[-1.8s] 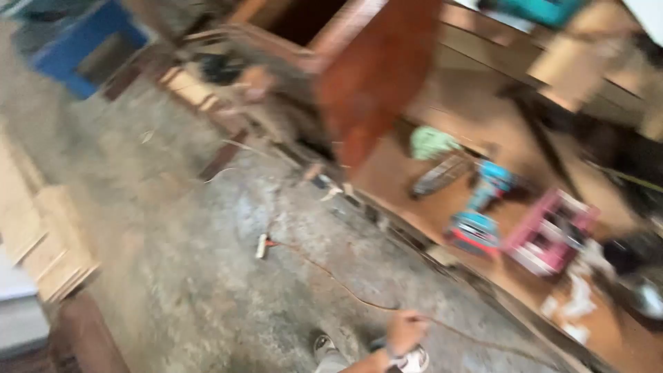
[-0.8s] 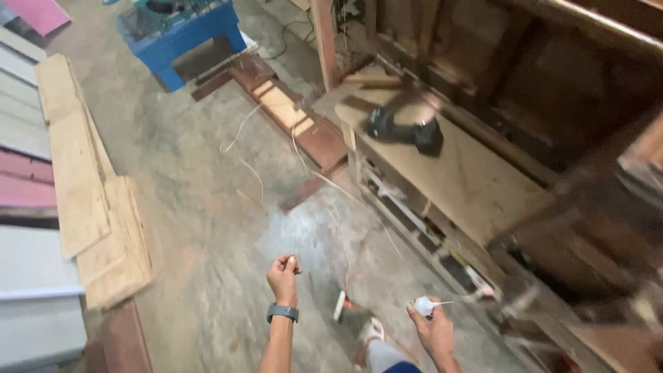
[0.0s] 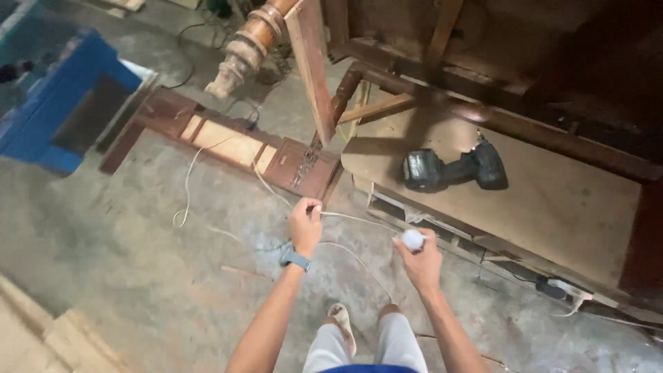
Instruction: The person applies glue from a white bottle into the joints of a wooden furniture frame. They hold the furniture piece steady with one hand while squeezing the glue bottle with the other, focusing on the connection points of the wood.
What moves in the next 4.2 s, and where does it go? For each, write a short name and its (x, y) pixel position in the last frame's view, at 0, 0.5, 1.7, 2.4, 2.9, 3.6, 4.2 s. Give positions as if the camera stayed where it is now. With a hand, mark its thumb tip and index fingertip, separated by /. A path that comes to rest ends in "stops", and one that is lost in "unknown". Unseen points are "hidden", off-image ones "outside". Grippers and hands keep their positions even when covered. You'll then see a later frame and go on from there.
white glue bottle: (412, 240) (380, 168) (385, 157) (383, 161) stops
left hand: (317, 207)/(319, 206) (338, 139)/(338, 142) (340, 121)/(338, 120) (339, 112)/(335, 115) (339, 112)/(337, 117) (342, 101)/(336, 107) (333, 132)/(332, 131)
right hand: (395, 241)/(416, 236) (366, 171)/(385, 164) (371, 158)/(387, 152) (370, 164)/(386, 157) (370, 166)/(387, 155) (367, 166)/(383, 155) (364, 168)/(384, 154)

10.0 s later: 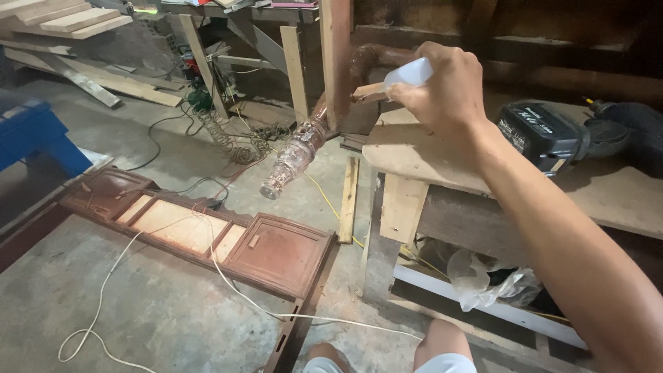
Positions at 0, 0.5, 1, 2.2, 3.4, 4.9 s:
white glue bottle: (408, 76) (414, 77) (450, 108) (436, 116) (437, 90) (425, 76)
right hand: (396, 89)/(417, 81) (399, 90)/(419, 83) (439, 109)/(453, 111) (433, 117)/(455, 102) (424, 96)/(440, 99) (410, 82)/(430, 89)

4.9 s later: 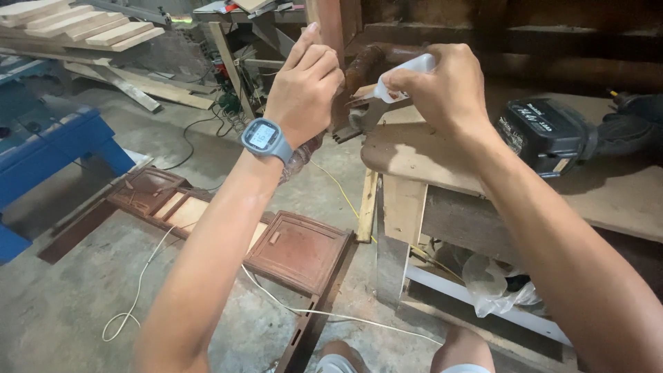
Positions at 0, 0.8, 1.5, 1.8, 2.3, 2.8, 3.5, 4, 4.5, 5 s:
white glue bottle: (405, 78) (413, 79) (421, 99) (445, 123) (452, 122) (453, 124) stops
left hand: (327, 72)/(337, 79) (329, 71)/(334, 83) (337, 85)/(341, 88) (346, 104)/(347, 105) (345, 110)/(345, 99) (343, 85)/(326, 85) (349, 100)/(330, 92) (353, 97)/(331, 95) (349, 99)/(333, 94) (353, 86)/(332, 105)
right hand: (390, 84)/(411, 90) (397, 81)/(410, 84) (405, 104)/(430, 105) (426, 125)/(458, 129) (438, 123)/(460, 121) (438, 122)/(464, 125) (437, 126)/(470, 109) (438, 126)/(463, 127) (435, 127)/(460, 123) (437, 126)/(463, 118)

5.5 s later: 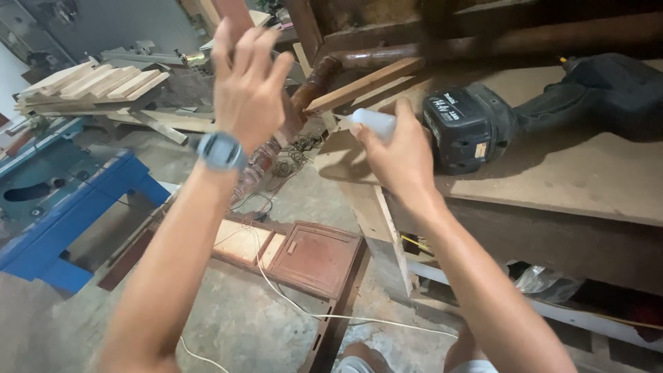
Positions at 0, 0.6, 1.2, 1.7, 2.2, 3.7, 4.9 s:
white glue bottle: (374, 123) (358, 105) (370, 116) hidden hidden hidden hidden
left hand: (267, 75)/(288, 57) (260, 162)/(250, 153) (254, 182)/(254, 163) unknown
right hand: (356, 125)/(395, 104) (349, 112)/(366, 106) (357, 132)/(390, 113) unknown

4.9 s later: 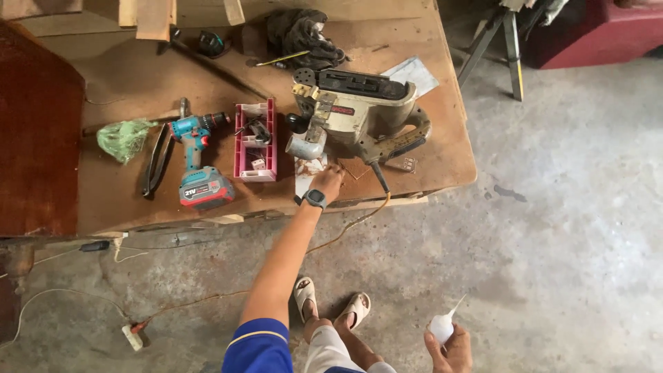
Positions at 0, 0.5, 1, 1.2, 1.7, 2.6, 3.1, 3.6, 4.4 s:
white glue bottle: (441, 328) (320, 327) (198, 325) (82, 371) outside outside outside outside outside
left hand: (333, 181)/(341, 174) (324, 222)/(323, 217) outside outside outside outside outside outside outside

